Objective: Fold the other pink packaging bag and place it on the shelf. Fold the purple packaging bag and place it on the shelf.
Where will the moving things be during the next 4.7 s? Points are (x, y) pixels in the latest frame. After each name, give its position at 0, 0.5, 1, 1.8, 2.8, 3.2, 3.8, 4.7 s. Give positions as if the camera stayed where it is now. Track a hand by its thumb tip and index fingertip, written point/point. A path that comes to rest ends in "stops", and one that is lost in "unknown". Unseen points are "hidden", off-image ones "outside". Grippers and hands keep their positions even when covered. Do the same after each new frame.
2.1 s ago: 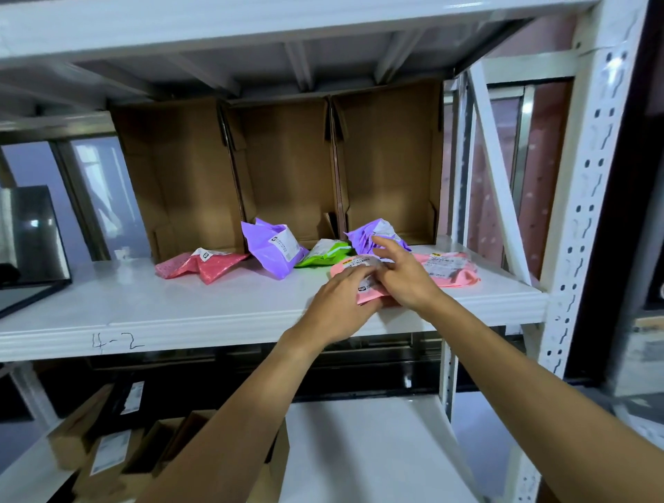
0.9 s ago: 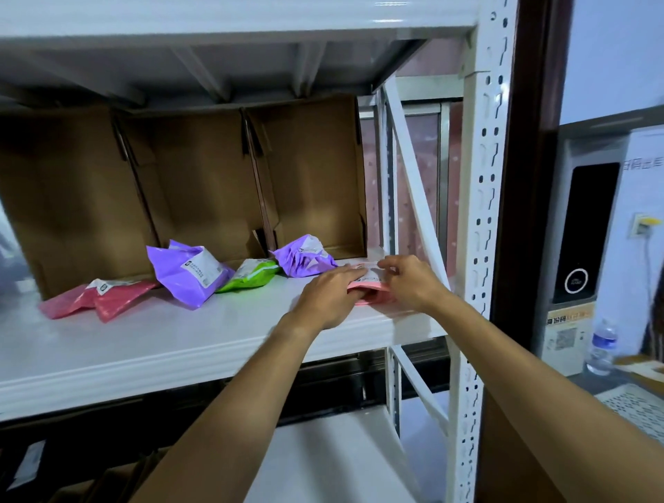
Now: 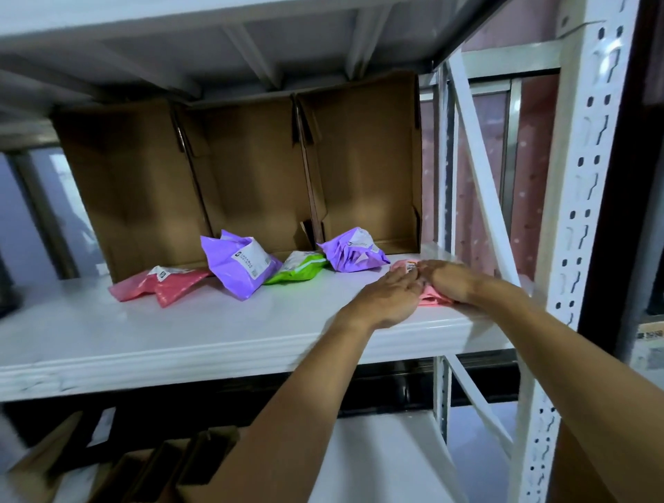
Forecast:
pink packaging bag: (422, 282) (411, 278) (402, 291) (404, 283) stops
purple packaging bag: (354, 252) (354, 252) (354, 252) (354, 252) (354, 252) (348, 260) (332, 281) (287, 292)
left hand: (415, 282)/(413, 267) (414, 284)/(416, 269) (391, 288)/(380, 265) (354, 278)/(351, 250) (351, 295)/(349, 286) (343, 257)/(351, 283) (320, 301)/(320, 307) (244, 281)/(249, 292)
right hand: (420, 267)/(412, 274) (414, 278)/(409, 279) (401, 270)/(402, 273) (390, 256)/(388, 254) (384, 256)/(379, 253) (358, 281)/(375, 270) (337, 308)/(341, 305) (301, 273)/(308, 270)

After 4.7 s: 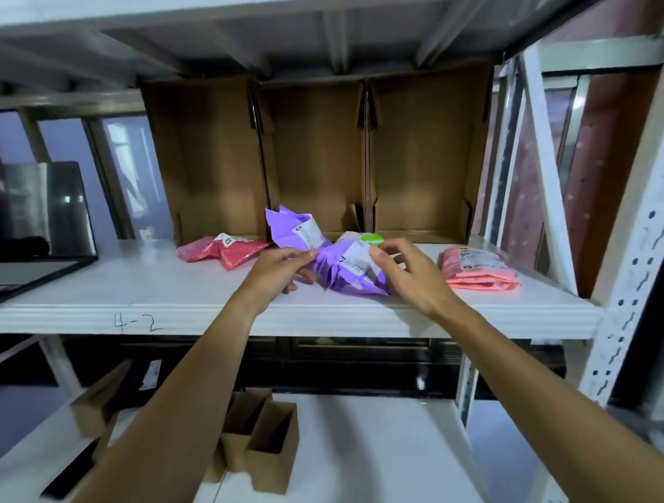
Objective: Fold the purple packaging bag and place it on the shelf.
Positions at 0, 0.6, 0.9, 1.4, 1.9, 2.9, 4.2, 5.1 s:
purple packaging bag: (349, 267) (340, 260) (332, 260) (330, 262) (329, 260) (332, 266) (336, 275) (344, 283)
left hand: (315, 251)/(315, 262) (302, 256)/(306, 262) (305, 260)/(307, 266) (299, 257)/(304, 266) (288, 255)/(296, 263) (287, 258)/(294, 266) (304, 259)/(297, 256) (328, 239)/(317, 249)
right hand: (373, 247)/(374, 247) (353, 277)/(357, 269) (337, 277)/(345, 272) (334, 280)/(354, 275) (354, 267)/(366, 264) (352, 274)/(361, 267) (335, 303)/(342, 308) (357, 263)/(360, 255)

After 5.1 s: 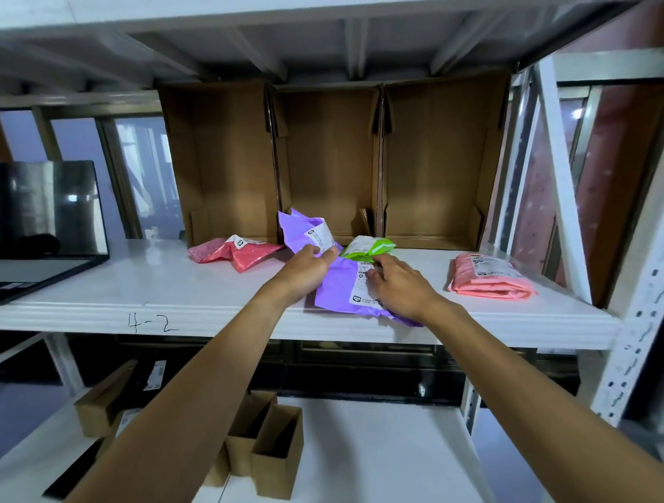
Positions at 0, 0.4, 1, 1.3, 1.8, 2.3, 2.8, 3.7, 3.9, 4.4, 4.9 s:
purple packaging bag: (356, 288) (371, 298) (370, 300) (370, 301) (370, 302) (369, 304) (370, 297) (359, 292) (359, 291) (385, 289) (365, 287)
left hand: (343, 244)/(330, 254) (374, 266)/(375, 258) (361, 271)/(363, 262) (361, 275)/(361, 264) (359, 282)/(361, 274) (361, 285)/(361, 275) (362, 279)/(350, 277) (327, 287)/(315, 274) (330, 281)/(323, 275) (379, 280)/(365, 267) (372, 289)/(364, 272)
right hand: (371, 268)/(373, 261) (380, 263)/(372, 251) (373, 270)/(365, 267) (372, 273)/(365, 267) (371, 276)/(363, 267) (371, 278)/(363, 270) (374, 280)/(367, 281) (387, 283)/(398, 279) (391, 269)/(401, 271) (396, 259)/(401, 255) (379, 266)/(372, 271)

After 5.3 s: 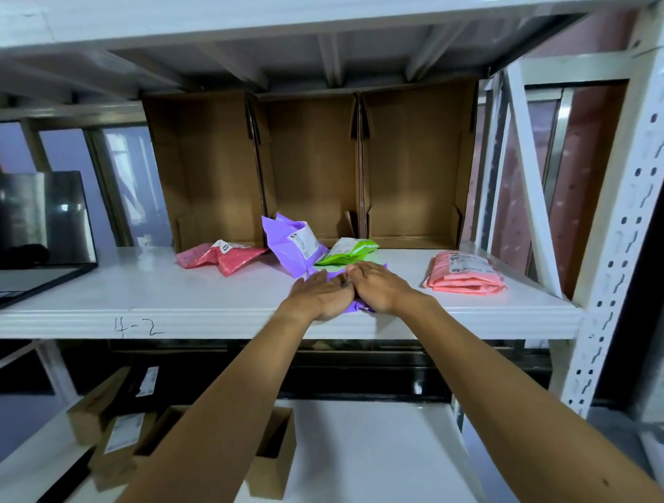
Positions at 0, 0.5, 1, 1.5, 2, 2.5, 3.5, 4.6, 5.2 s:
left hand: (354, 280)/(348, 274) (347, 282)/(349, 273) (345, 286)/(337, 273) (331, 287)/(322, 274) (330, 286)/(320, 271) (328, 284)/(315, 270) (329, 283)/(320, 272) (324, 278)/(320, 281) (324, 273)/(321, 286)
right hand: (351, 266)/(350, 273) (354, 273)/(354, 269) (357, 276)/(363, 266) (358, 271)/(368, 264) (369, 269)/(367, 269) (370, 265)/(369, 278) (388, 269)/(382, 272) (366, 273)/(378, 253) (361, 277)/(377, 256)

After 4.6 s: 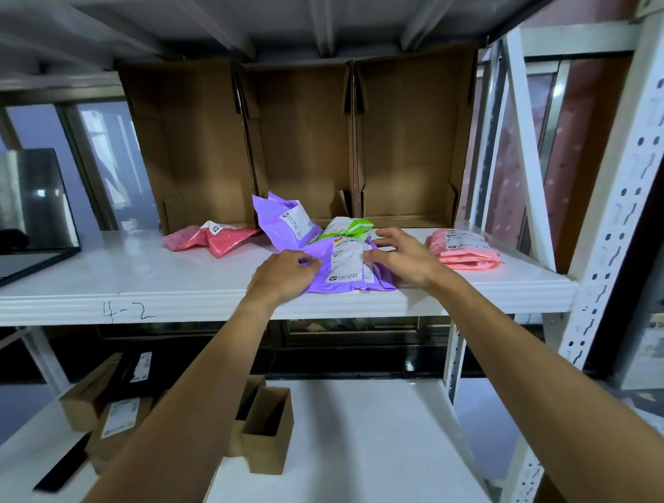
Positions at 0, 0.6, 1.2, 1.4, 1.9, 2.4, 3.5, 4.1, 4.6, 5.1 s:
purple packaging bag: (341, 265) (345, 267) (398, 249) (439, 240) (462, 239) (470, 238) (458, 243) (454, 245) (453, 245) (461, 242)
left hand: (319, 258)/(315, 261) (320, 253)/(316, 266) (382, 250)/(368, 242) (399, 251)/(388, 240) (458, 241)/(447, 226) (471, 236)/(466, 223) (461, 239)/(462, 227) (455, 243)/(446, 231) (459, 239)/(436, 236) (438, 225)/(436, 232)
right hand: (362, 251)/(374, 232) (357, 256)/(373, 234) (419, 248)/(420, 216) (469, 236)/(475, 205) (485, 234)/(491, 223) (494, 235)/(482, 223) (468, 231)/(470, 230) (464, 233)/(455, 231) (467, 232)/(459, 229) (485, 204)/(478, 206)

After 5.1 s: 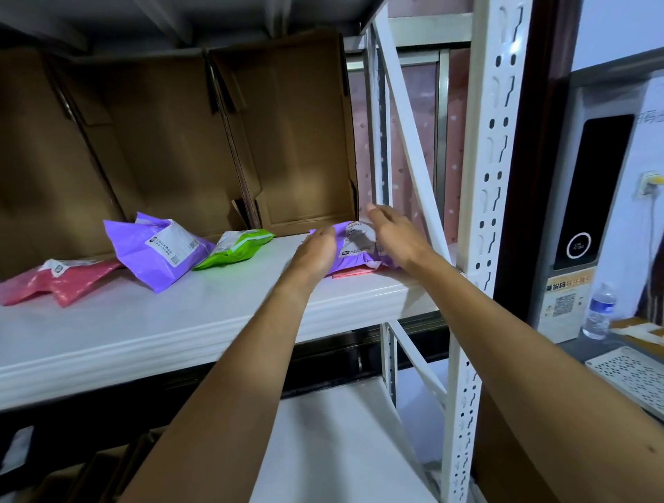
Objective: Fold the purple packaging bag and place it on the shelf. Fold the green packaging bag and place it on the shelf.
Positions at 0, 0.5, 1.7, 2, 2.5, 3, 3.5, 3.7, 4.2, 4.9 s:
green packaging bag: (236, 248) (236, 248) (236, 248) (236, 248) (236, 248) (236, 249) (246, 255) (244, 259) (246, 273) (247, 281)
left hand: (330, 228)/(334, 235) (316, 224)/(315, 220) (220, 269)/(209, 239) (219, 275)/(203, 240) (191, 266)/(193, 257) (185, 264)/(199, 256) (234, 257)/(213, 247) (212, 248)/(208, 251) (201, 247)/(206, 258) (227, 257)/(213, 253)
right hand: (368, 202)/(368, 203) (382, 190)/(373, 204) (253, 259)/(262, 252) (245, 262)/(255, 249) (245, 262)/(257, 250) (242, 267)/(256, 254) (266, 227)/(275, 243) (248, 249)/(261, 247) (257, 255)/(246, 256) (227, 251)/(233, 254)

